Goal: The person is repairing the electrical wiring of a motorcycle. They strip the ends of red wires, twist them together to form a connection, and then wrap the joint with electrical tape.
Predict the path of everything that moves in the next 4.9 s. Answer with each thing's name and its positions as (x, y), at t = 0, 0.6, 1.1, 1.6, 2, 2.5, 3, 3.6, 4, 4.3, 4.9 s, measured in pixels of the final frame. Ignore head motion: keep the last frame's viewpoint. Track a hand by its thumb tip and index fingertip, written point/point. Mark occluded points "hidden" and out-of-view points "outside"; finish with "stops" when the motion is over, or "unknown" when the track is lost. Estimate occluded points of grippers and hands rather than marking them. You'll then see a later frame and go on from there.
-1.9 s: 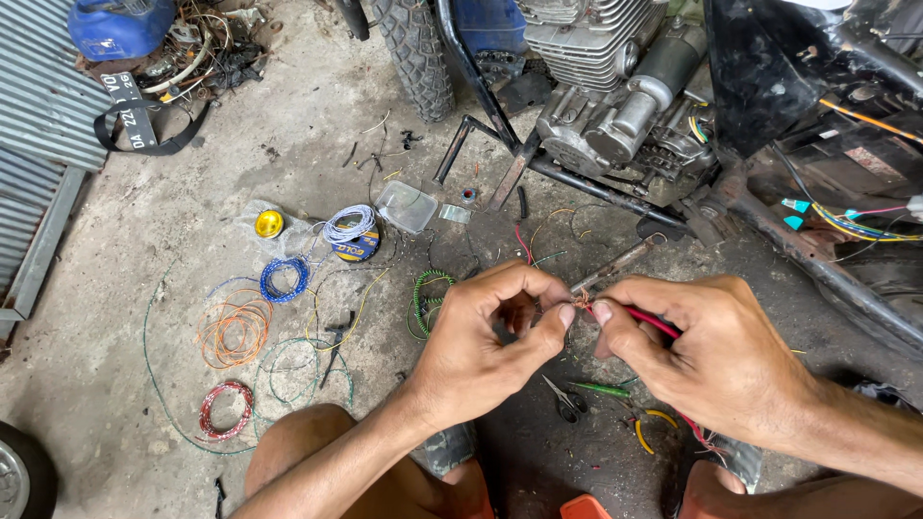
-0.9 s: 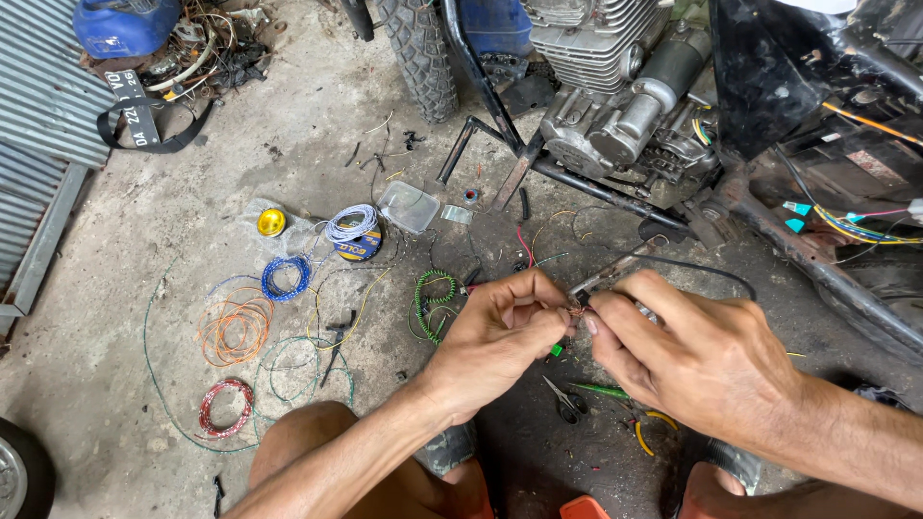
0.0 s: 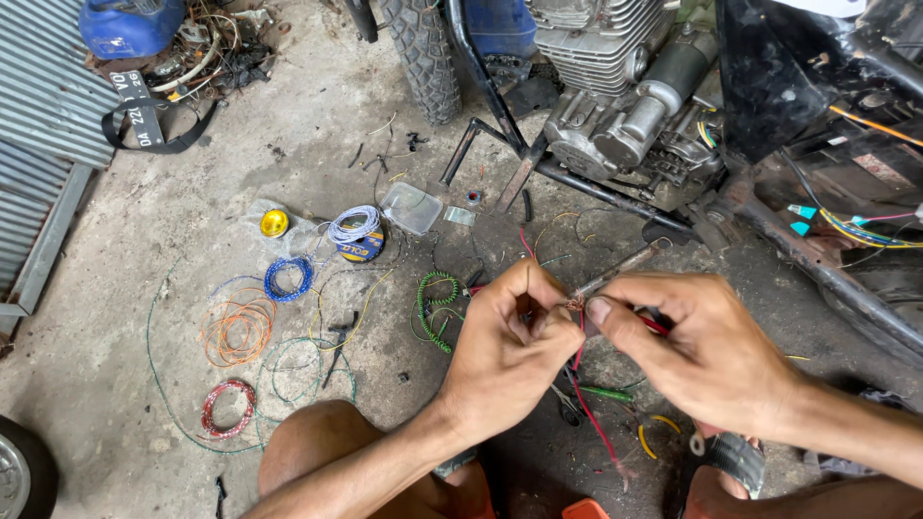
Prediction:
red wire bundle with black cable: (583, 317) (603, 315) (603, 315) (604, 318) (595, 310) (609, 321) (656, 325) (609, 306) (664, 330) (669, 333) (609, 330)
left hand: (573, 322)/(554, 323) (586, 310)/(581, 310) (587, 310)/(587, 316) (581, 315)/(582, 320) (578, 306)/(580, 294) (589, 330)/(583, 311) (581, 322)/(573, 310) (587, 326)/(585, 310) (595, 352)/(608, 318) (588, 362)/(609, 337) (590, 344)/(586, 332)
right hand: (596, 308)/(635, 350) (615, 307)/(649, 356) (619, 319)/(617, 330) (622, 313)/(625, 359) (612, 307)/(603, 344) (609, 310)/(626, 352) (605, 319)/(660, 361) (626, 321)/(618, 310) (620, 323)/(631, 340) (618, 323)/(671, 372) (608, 322)/(656, 378)

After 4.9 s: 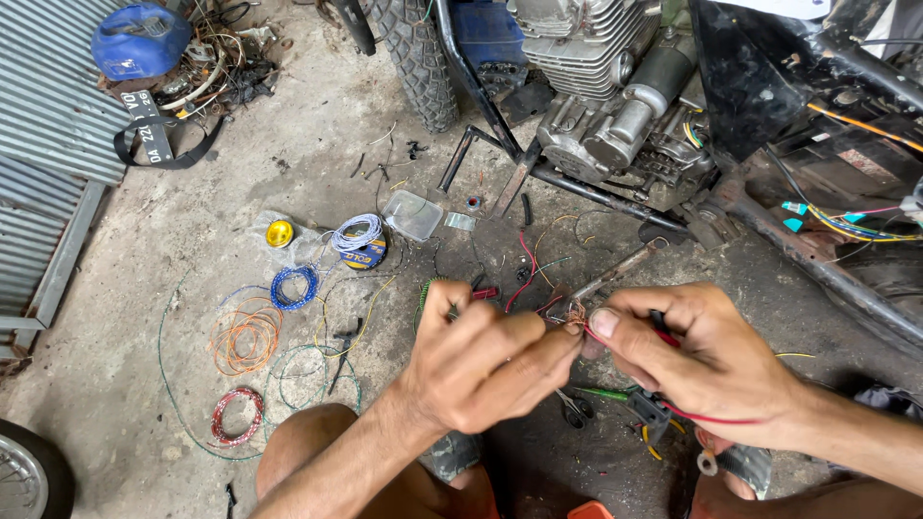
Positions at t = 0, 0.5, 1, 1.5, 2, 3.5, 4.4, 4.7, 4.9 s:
red wire bundle with black cable: (590, 330) (613, 336) (595, 340) (627, 331) (609, 322) (602, 341) (641, 332) (632, 335) (628, 331)
left hand: (570, 344)/(565, 332) (559, 354)/(575, 333) (556, 317)/(581, 292) (564, 324)/(567, 323) (567, 321)/(569, 323) (572, 343)/(568, 321) (571, 333)/(567, 327) (571, 331)/(565, 326) (576, 328)/(565, 322)
right hand: (590, 323)/(638, 376) (591, 342)/(621, 366) (585, 355)/(588, 357) (588, 337)/(588, 349) (607, 336)/(597, 323) (603, 336)/(631, 394) (601, 330)/(633, 384) (603, 337)/(615, 352) (602, 335)/(603, 339)

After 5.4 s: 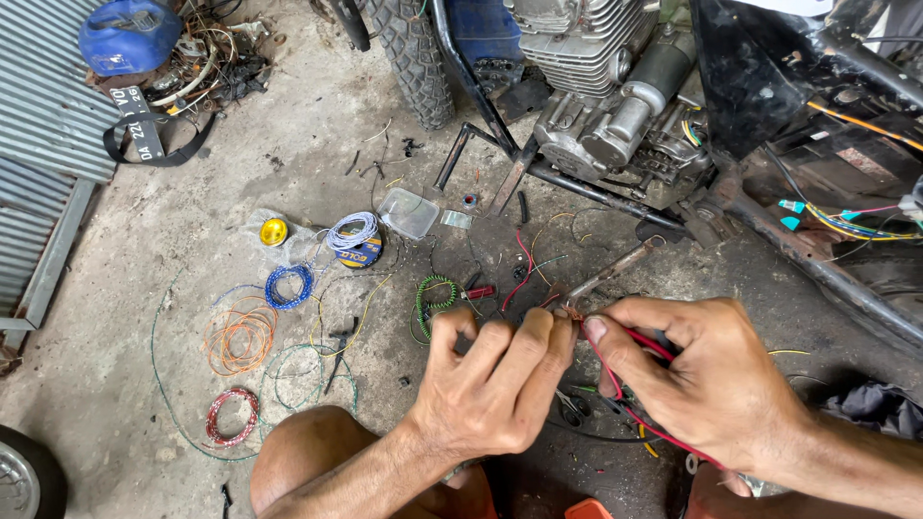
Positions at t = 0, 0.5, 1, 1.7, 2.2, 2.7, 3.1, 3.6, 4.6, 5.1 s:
red wire bundle with black cable: (627, 334) (577, 334) (580, 340) (586, 345) (599, 326) (602, 320) (586, 331) (588, 327) (751, 265) (769, 222)
left hand: (558, 344)/(560, 316) (560, 335)/(554, 341) (552, 330)/(548, 337) (567, 332)/(566, 334) (574, 322)/(570, 319) (569, 322)/(567, 315) (573, 329)/(572, 317) (578, 312)/(570, 299) (734, 255)/(715, 221) (744, 209)/(735, 170)
right hand: (590, 328)/(608, 386) (595, 356)/(583, 332) (591, 351)/(585, 333) (599, 355)/(587, 335) (613, 338)/(610, 340) (592, 342)/(585, 300) (589, 335)/(589, 322) (594, 310)/(600, 302) (759, 214)/(758, 229) (786, 200)/(772, 215)

